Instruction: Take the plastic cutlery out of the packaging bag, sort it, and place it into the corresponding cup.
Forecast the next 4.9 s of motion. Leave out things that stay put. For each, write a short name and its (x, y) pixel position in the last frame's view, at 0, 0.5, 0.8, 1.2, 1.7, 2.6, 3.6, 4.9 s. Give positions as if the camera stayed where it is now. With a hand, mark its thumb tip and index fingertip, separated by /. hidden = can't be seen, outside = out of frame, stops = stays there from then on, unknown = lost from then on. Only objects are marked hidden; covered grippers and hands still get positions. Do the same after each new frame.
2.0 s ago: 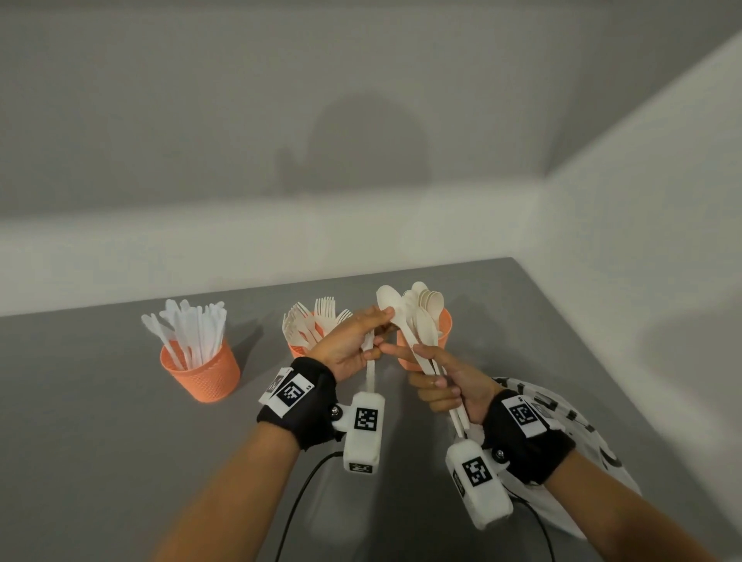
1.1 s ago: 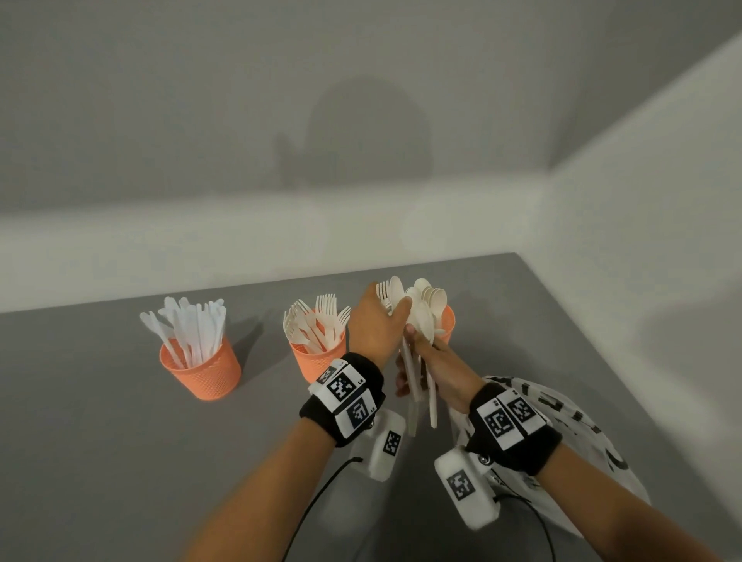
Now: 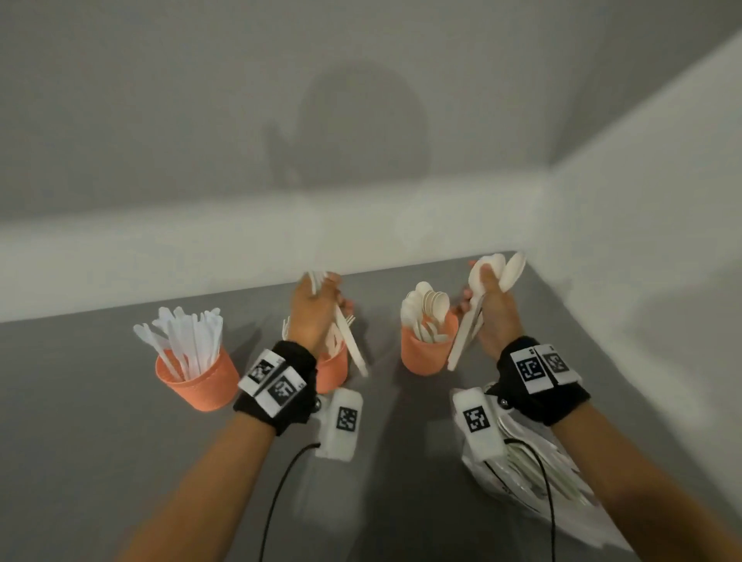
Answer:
white plastic bag with black lettering: (545, 477) (545, 477) (545, 477) (545, 477) (545, 477) (546, 484) (545, 463) (523, 481)
bunch of white plastic spoons: (480, 301) (465, 286) (449, 298) (441, 311) hidden hidden hidden hidden
small bunch of white plastic forks: (340, 322) (308, 303) (319, 319) hidden hidden hidden hidden hidden
bunch of white plastic forks and knives: hidden hidden hidden hidden hidden hidden (498, 416) (484, 371)
left hand: (328, 277)/(336, 281) (297, 278)/(304, 265) (323, 304)/(326, 283) (333, 332)/(335, 329) (335, 309)/(318, 291) (484, 397)/(489, 394) (462, 400)/(469, 382) (434, 390)/(445, 380)
right hand: (486, 263)/(469, 266) (449, 258)/(446, 274) (432, 289)/(441, 272) (428, 300)/(428, 293) (434, 293)/(445, 270) (533, 423)/(533, 441) (492, 429)/(494, 405) (458, 336)/(459, 356)

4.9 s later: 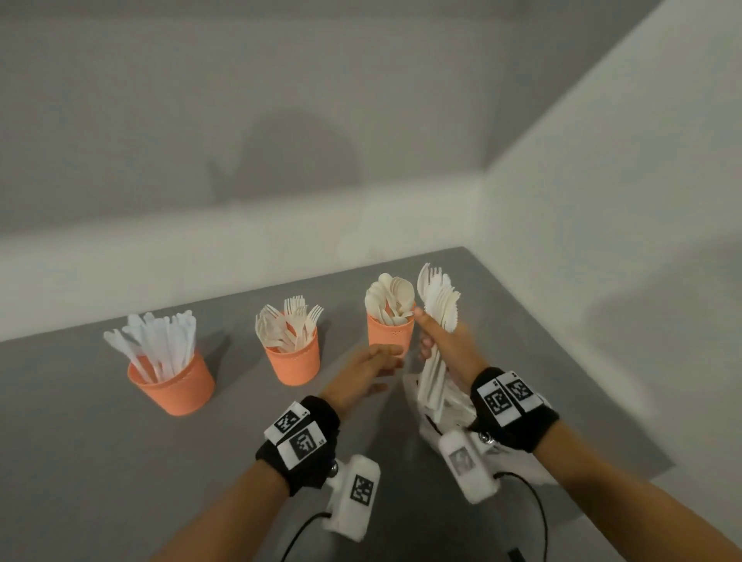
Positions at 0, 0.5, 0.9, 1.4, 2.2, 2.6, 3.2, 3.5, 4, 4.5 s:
bunch of white plastic forks and knives: (436, 336) (311, 351) (296, 346) (280, 359) (299, 354) (294, 335) (296, 360) (310, 344) (341, 320) (361, 315)
small bunch of white plastic knives: hidden hidden hidden hidden hidden hidden hidden hidden (322, 396) (279, 342)
left hand: (397, 359)/(405, 351) (331, 396)/(325, 403) (270, 367)/(274, 390) (262, 344)/(256, 354) (277, 330)/(279, 334) (274, 311)/(295, 323) (296, 320)/(305, 319) (301, 315)/(282, 312) (331, 378)/(323, 364) (277, 366)/(284, 372)
right hand: (412, 309)/(415, 326) (283, 348)/(280, 353) (270, 342)/(270, 345) (252, 361)/(260, 354) (293, 332)/(278, 348) (283, 347)/(291, 330) (273, 378)/(272, 384) (290, 352)/(292, 367) (322, 306)/(321, 327) (342, 307)/(340, 323)

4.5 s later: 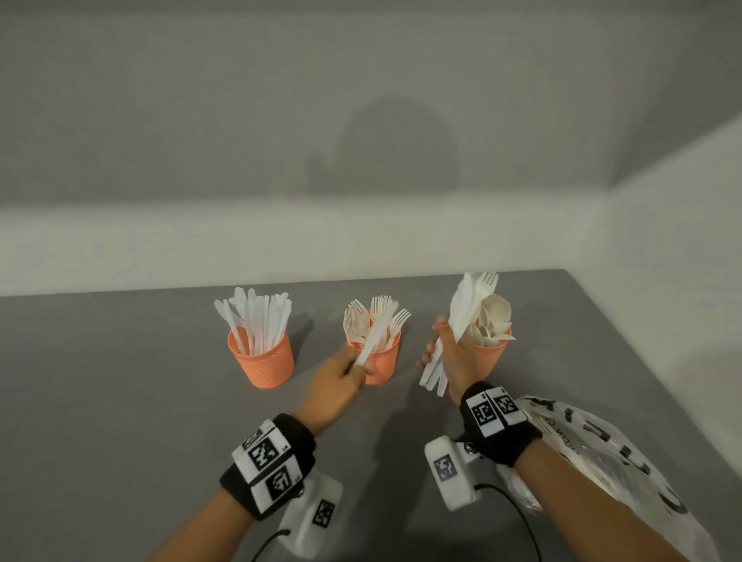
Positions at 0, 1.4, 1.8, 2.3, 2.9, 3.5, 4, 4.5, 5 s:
bunch of white plastic forks and knives: (456, 330) (410, 351) (405, 351) (405, 354) (411, 345) (388, 343) (391, 349) (393, 354) (393, 367)
small bunch of white plastic knives: (371, 342) (367, 339) (366, 339) (368, 339) (360, 333) (239, 283) (249, 308) hidden hidden
left hand: (365, 365)/(372, 374) (397, 332)/(395, 340) (388, 328)/(392, 336) (389, 327)/(394, 336) (355, 311)/(369, 321) (260, 273)/(257, 297) (271, 300)/(265, 303) (369, 313)/(373, 333) (363, 291)/(381, 317)
right hand: (436, 318)/(431, 333) (393, 343)/(388, 359) (392, 338)/(377, 355) (395, 336)/(378, 360) (399, 335)/(385, 340) (392, 325)/(367, 345) (394, 330)/(371, 351) (398, 336)/(382, 368) (401, 341)/(362, 372)

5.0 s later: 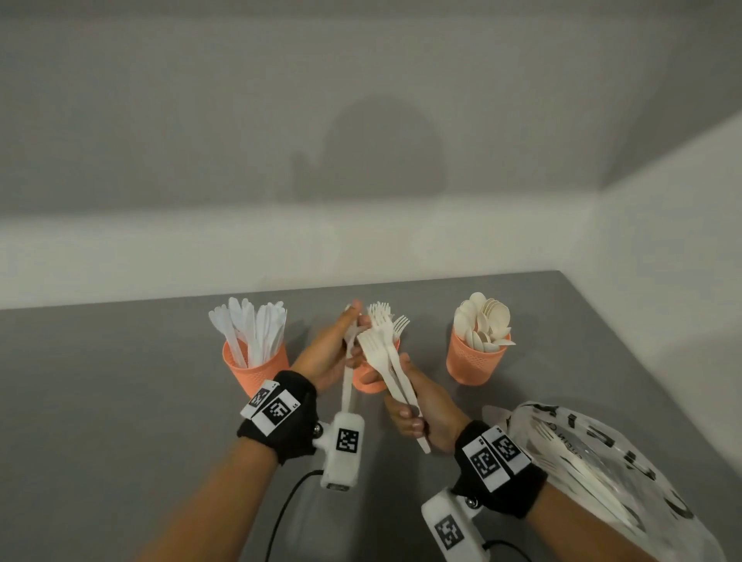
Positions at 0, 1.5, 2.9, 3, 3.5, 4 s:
white plastic bag with black lettering: (603, 475) (603, 475) (576, 479) (576, 478) (573, 487) (580, 483)
bunch of mixed white plastic cutlery: hidden hidden hidden hidden (539, 453) (555, 450)
left hand: (362, 300)/(380, 326) (396, 338)/(397, 344) (394, 318)/(380, 297) (411, 315)/(396, 288) (516, 420)/(509, 406) (516, 402)/(505, 415)
right hand: (401, 350)/(363, 383) (412, 369)/(406, 364) (542, 483)/(547, 428) (537, 481)/(542, 429) (535, 479)/(525, 427) (545, 472)/(552, 441)

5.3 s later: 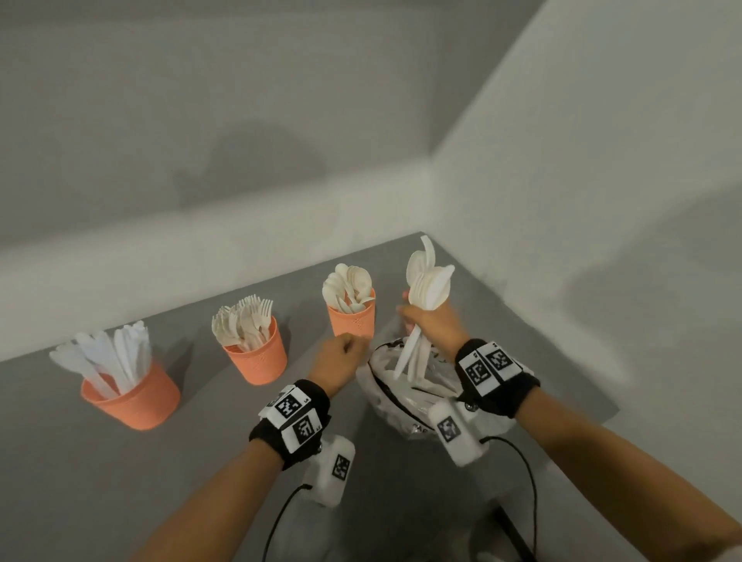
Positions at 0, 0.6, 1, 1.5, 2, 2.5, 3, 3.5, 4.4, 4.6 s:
bunch of mixed white plastic cutlery: (422, 307) (288, 332) (220, 355) (249, 342) (252, 345) (268, 350) (252, 353) (266, 350) (258, 357) (252, 358)
small bunch of white plastic knives: hidden hidden hidden hidden (220, 326) (178, 331) (205, 363) (162, 341) (185, 331) (173, 346)
left hand: (365, 333)/(364, 355) (251, 344)/(287, 370) (235, 340)/(228, 336) (225, 314)/(210, 310) (200, 301)/(199, 309) (160, 324)/(161, 326) (228, 336)/(224, 344) (166, 310)/(174, 321) (206, 315)/(209, 313) (178, 324)/(183, 327)
right hand: (396, 310)/(401, 301) (268, 348)/(265, 342) (207, 392)/(218, 349) (237, 367)/(242, 362) (226, 350)/(242, 358) (241, 352)/(246, 361) (230, 353)/(221, 364) (245, 359)/(239, 359) (233, 369)/(219, 373) (224, 360)/(219, 357)

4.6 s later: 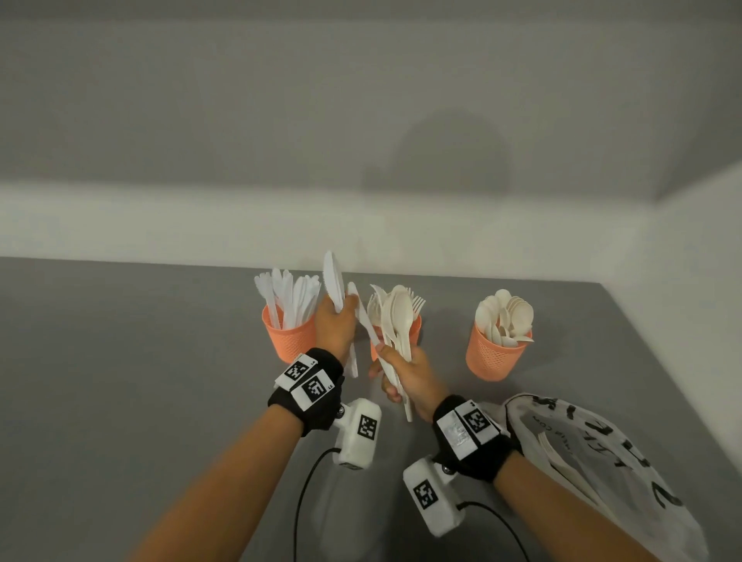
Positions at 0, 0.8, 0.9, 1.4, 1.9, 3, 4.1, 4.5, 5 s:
bunch of mixed white plastic cutlery: (400, 350) (390, 349) (388, 347) (386, 345) (387, 347) (403, 349) (409, 351) (411, 353) (415, 353)
small bunch of white plastic knives: (342, 311) (230, 271) (228, 265) (278, 296) hidden hidden hidden hidden hidden
small bunch of white plastic forks: hidden hidden hidden hidden hidden (367, 354) (373, 334) (376, 349) (366, 333)
left hand: (353, 294)/(355, 298) (244, 251)/(249, 273) (238, 237)/(246, 269) (284, 275)/(279, 288) (367, 309)/(361, 332) (372, 322)/(383, 327) (387, 323)/(390, 326) (395, 326)/(398, 331) (403, 308)/(394, 327)
right hand: (378, 342)/(373, 336) (365, 347)/(363, 355) (363, 341)/(362, 353) (366, 333)/(369, 350) (376, 324)/(365, 328) (394, 338)/(382, 347) (400, 334)/(385, 348) (397, 333)/(387, 358) (403, 335)/(397, 353)

